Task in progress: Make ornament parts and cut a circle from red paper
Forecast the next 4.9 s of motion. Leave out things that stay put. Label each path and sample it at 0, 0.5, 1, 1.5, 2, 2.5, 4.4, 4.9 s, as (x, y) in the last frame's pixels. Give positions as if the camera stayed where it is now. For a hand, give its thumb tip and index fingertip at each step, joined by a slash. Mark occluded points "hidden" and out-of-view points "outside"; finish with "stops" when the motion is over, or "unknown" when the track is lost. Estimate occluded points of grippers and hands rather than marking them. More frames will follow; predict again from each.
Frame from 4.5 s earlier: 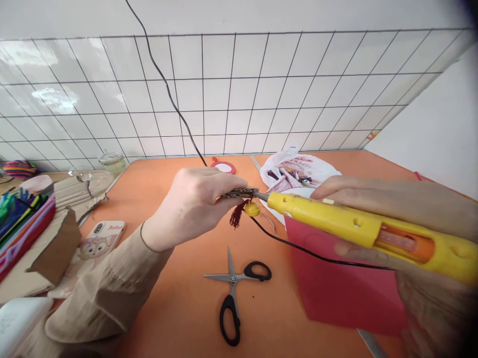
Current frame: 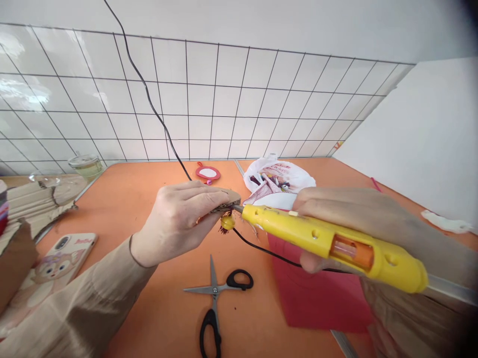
yellow hot glue gun: (332, 242) (327, 237) (329, 232) (323, 236) (324, 238) (325, 240) hidden hidden
right hand: (293, 254)/(313, 240) (292, 258)/(308, 237) (293, 256)/(323, 239) (292, 261)/(302, 237) (289, 258)/(310, 240) (288, 258)/(290, 235) unknown

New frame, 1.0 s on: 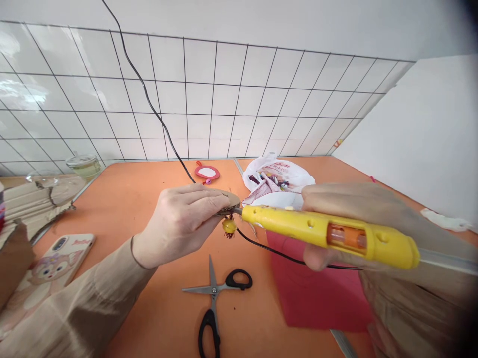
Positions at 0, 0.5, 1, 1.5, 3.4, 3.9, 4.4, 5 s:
yellow hot glue gun: (329, 232) (322, 236) (324, 239) (325, 240) hidden hidden hidden (122, 196)
round cardboard ornament with bell and tassel: (224, 206) (222, 206) (223, 206) (221, 202) hidden hidden (143, 169) (211, 200)
right hand: (292, 256)/(322, 238) (291, 261)/(302, 236) (288, 258)/(309, 239) (287, 258)/(289, 234) unknown

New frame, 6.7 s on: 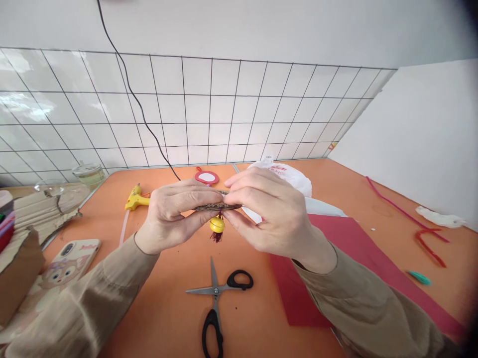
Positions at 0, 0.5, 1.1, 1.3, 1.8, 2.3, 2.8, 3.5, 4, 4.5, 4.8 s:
round cardboard ornament with bell and tassel: (215, 206) (214, 208) (214, 208) (216, 205) (221, 185) (210, 179) (209, 170) (212, 171) (208, 178) (205, 188) (204, 188)
left hand: (220, 209)/(237, 207) (222, 211)/(236, 210) (223, 211)/(236, 212) (223, 211)/(235, 210) (184, 178)/(194, 152) (203, 172)/(200, 191) (209, 186)/(191, 195) (216, 200)/(207, 190) (211, 194)/(210, 191) (193, 171)/(196, 185) (190, 168)/(195, 184)
right hand: (230, 200)/(230, 213) (232, 201)/(237, 223) (231, 203)/(234, 222) (232, 202)/(232, 219) (243, 191)/(242, 203) (232, 189)/(223, 204) (223, 191)/(218, 176) (212, 198)/(215, 186) (210, 200)/(213, 189) (208, 205)/(210, 200) (208, 207)/(209, 198)

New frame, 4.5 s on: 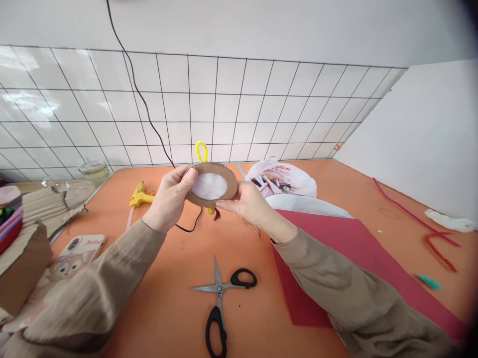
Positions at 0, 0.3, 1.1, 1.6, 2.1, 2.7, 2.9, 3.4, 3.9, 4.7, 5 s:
round cardboard ornament with bell and tassel: (210, 185) (209, 186) (207, 188) (213, 182) (212, 185) (214, 193) (215, 196) (219, 200) (209, 189) (214, 186) (215, 182)
left hand: (199, 167)/(201, 183) (196, 165)/(201, 181) (201, 166)/(206, 175) (196, 164)/(204, 173) (211, 179)/(207, 173) (218, 187)/(210, 178) (222, 191)/(213, 181) (223, 189)/(217, 188) (205, 177)/(206, 176) (220, 185)/(219, 179) (224, 190)/(221, 177)
right hand: (213, 203)/(215, 198) (213, 204)/(214, 196) (215, 204)/(213, 198) (220, 198)/(220, 194) (218, 198)/(217, 195) (220, 193)/(220, 193) (219, 191)/(219, 192) (222, 187)/(221, 192) (217, 198)/(219, 197) (223, 190)/(225, 192) (224, 189)/(230, 192)

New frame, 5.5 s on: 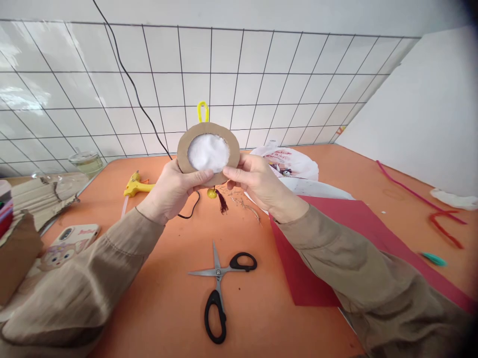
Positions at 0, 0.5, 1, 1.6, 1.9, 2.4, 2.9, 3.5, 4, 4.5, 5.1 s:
round cardboard ornament with bell and tassel: (208, 154) (196, 143) (185, 132) (195, 142) (192, 137) (177, 131) (185, 139) (190, 144) (193, 148) (200, 151) (195, 149)
black-handled scissors: (218, 272) (218, 272) (218, 272) (216, 269) (208, 258) (223, 217) (251, 139) (242, 153) (229, 167) stops
left hand: (218, 169)/(216, 158) (205, 157)/(204, 147) (193, 149)/(193, 139) (204, 157)/(204, 145) (199, 155)/(201, 143) (185, 146)/(185, 133) (194, 151)/(194, 127) (193, 151)/(196, 128) (192, 153)/(200, 144) (193, 148)/(203, 143) (190, 148)/(200, 144)
right hand: (219, 168)/(220, 169) (220, 161)/(224, 178) (219, 223)/(227, 226) (243, 266)/(239, 270) (224, 246)/(217, 254) unknown

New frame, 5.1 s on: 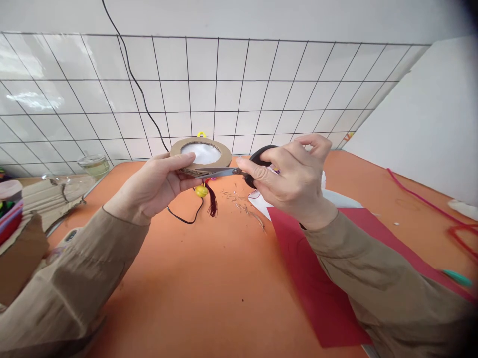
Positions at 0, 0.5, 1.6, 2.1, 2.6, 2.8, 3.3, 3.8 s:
round cardboard ornament with bell and tassel: (201, 155) (200, 156) (192, 145) (212, 158) (218, 158) (222, 162) (227, 177) (223, 181)
black-handled scissors: (234, 171) (232, 173) (219, 220) (219, 259) (206, 266) stops
left hand: (196, 155)/(205, 151) (196, 156)/(205, 153) (191, 151)/(197, 143) (209, 162)/(213, 154) (217, 171)/(216, 158) (223, 177)/(219, 162) (221, 167)/(225, 169) (218, 163)/(224, 167)
right hand: (254, 163)/(235, 161) (252, 163)/(236, 163) (247, 229)/(248, 237) (241, 264)/(246, 266) (243, 216)/(248, 225) (255, 159)/(248, 169) (243, 172)/(231, 165) (237, 175)/(232, 176)

